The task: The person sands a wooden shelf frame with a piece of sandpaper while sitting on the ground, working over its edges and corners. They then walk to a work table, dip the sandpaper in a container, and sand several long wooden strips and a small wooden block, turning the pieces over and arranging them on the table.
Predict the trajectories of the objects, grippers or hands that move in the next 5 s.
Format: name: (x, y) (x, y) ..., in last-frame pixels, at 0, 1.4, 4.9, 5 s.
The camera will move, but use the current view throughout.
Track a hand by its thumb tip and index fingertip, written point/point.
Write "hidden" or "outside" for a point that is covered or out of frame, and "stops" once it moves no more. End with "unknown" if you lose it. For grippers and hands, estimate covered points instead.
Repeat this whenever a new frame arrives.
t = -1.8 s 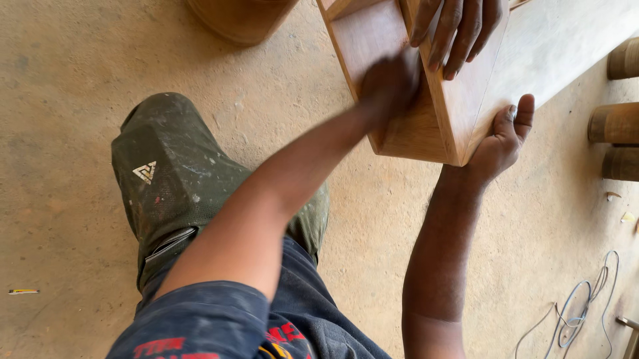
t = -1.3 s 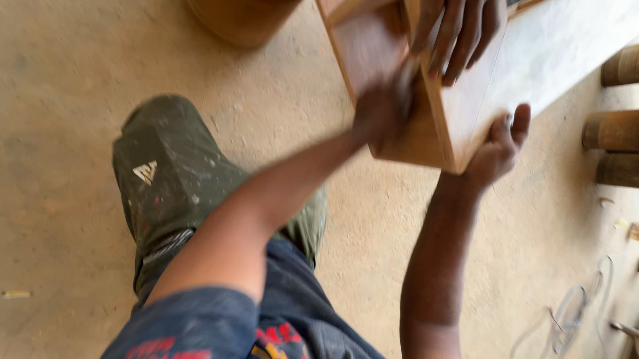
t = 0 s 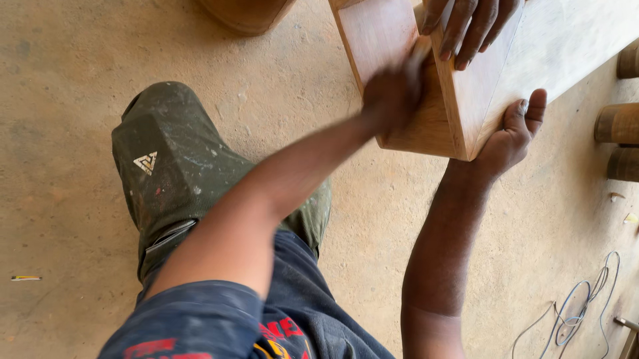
folded yellow sandpaper disc: (420, 50) (266, 181) (351, 194) (377, 116)
left hand: (403, 121)/(407, 92) (269, 175)/(266, 164) (359, 184)/(353, 168) (381, 110)/(375, 92)
right hand: (525, 107)/(542, 88) (495, 182)/(509, 156) (525, 72)/(533, 65) (526, 64)/(530, 62)

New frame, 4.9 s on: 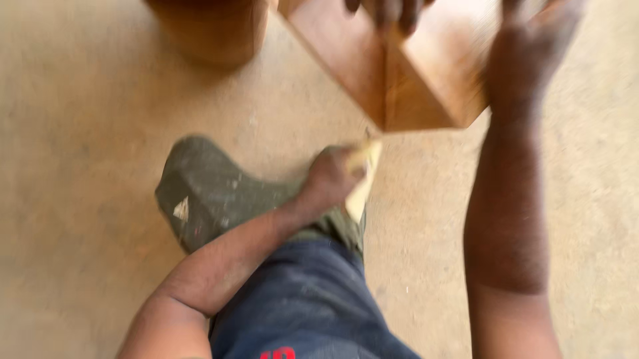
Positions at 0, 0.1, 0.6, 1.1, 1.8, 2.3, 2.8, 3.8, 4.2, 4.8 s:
folded yellow sandpaper disc: (363, 177) (369, 89) (364, 227) (383, 77) (380, 149) (383, 89) (374, 77) (234, 196) (224, 205) (213, 200)
left hand: (368, 166)/(360, 150) (370, 82)/(360, 64) (369, 193)/(367, 185) (381, 51)/(381, 57) (377, 116)/(378, 118) (389, 29)/(381, 45) (380, 20)/(371, 25) (230, 186)/(226, 188) (216, 197)/(215, 197) (205, 192)/(203, 192)
right hand: outside outside outside outside outside outside outside (337, 115)/(353, 76) (329, 10)/outside (318, 57)/(354, 20)

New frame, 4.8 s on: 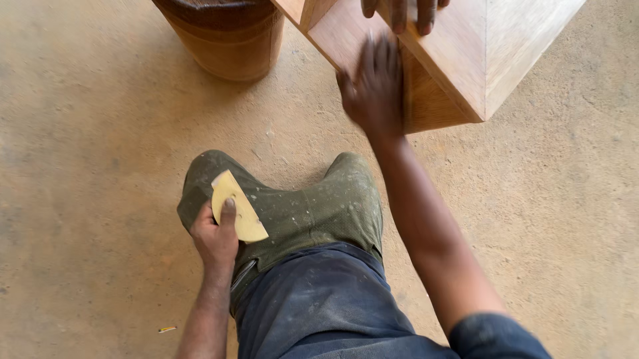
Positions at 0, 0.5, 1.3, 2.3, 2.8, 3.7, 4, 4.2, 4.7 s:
folded yellow sandpaper disc: (238, 207) (232, 217) (278, 183) (375, 202) (376, 93) (360, 117) (354, 125) (377, 69) (373, 140)
left hand: (231, 200)/(228, 200) (222, 210)/(222, 210) (274, 172)/(274, 165) (382, 168)/(379, 160) (391, 40)/(369, 36) (390, 79)/(383, 64) (365, 107)/(357, 99) (394, 19)/(378, 11) (386, 119)/(385, 98)
right hand: (337, 66)/(370, 30) (277, 190)/(279, 160) (483, 142)/(468, 140) unknown

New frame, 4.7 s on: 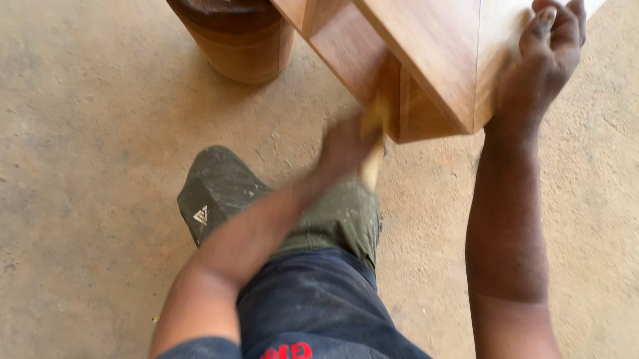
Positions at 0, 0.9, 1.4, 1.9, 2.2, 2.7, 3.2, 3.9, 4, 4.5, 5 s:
folded yellow sandpaper disc: (373, 148) (401, 64) (394, 73) (393, 148) (395, 63) (380, 187) (389, 204) (385, 203) (389, 128) (386, 217) (399, 143)
left hand: (388, 127)/(388, 106) (419, 11)/outside (394, 55)/(385, 31) (398, 90)/(403, 74) (391, 11)/(392, 1) (386, 151)/(384, 143) (399, 158)/(395, 162) (395, 144)/(390, 148) (392, 97)/(390, 99) (400, 161)/(398, 157) (416, 104)/(412, 91)
right hand: (548, 16)/(534, 8) (561, 5)/outside (567, 4)/outside (559, 0)/outside (562, 1)/outside (561, 4)/outside (560, 1)/outside (554, 4)/outside (554, 3)/outside (558, 1)/outside (557, 7)/outside

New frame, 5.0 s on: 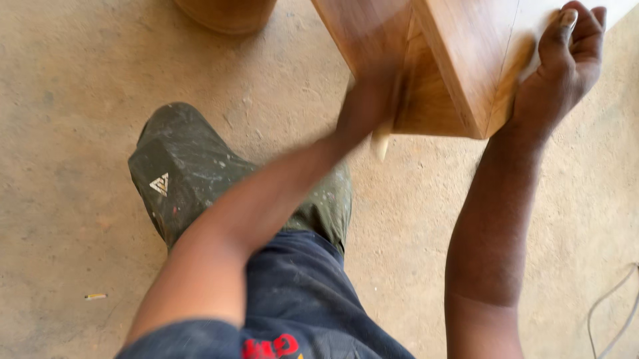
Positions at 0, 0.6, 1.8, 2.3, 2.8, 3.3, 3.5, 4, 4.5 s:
folded yellow sandpaper disc: (383, 135) (254, 191) (197, 192) (196, 184) (179, 183) (186, 239) (182, 261) (343, 338) outside
left hand: (407, 97)/(404, 83) (259, 170)/(252, 155) (187, 175)/(178, 165) (187, 161)/(180, 151) (180, 158)/(172, 143) (185, 211)/(173, 193) (181, 228)/(170, 213) (328, 347)/(318, 325) (416, 355)/(384, 324)
right hand: (556, 26)/(558, 18) (477, 156)/(505, 125) (343, 17)/outside (325, 188)/(327, 178) (420, 33)/outside outside (199, 101)/(224, 71) outside/(351, 302) outside

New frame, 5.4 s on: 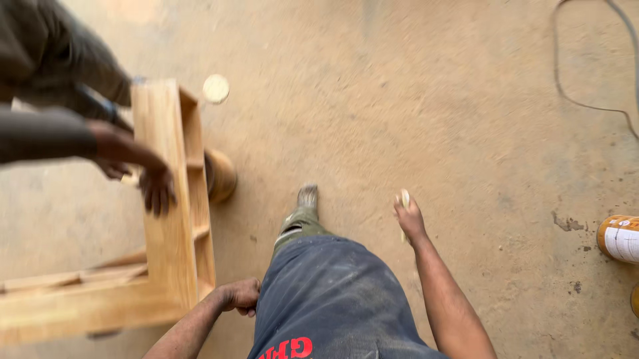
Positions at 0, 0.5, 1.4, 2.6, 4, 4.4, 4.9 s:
folded yellow sandpaper disc: (404, 204) (459, 133) (545, 19) outside outside outside outside
left hand: (263, 305)/(262, 310) (292, 223)/(291, 226) (400, 1)/(396, 8) outside outside outside outside
right hand: (394, 195)/(398, 190) (415, 243)/(409, 249) outside/(536, 11) outside outside outside outside

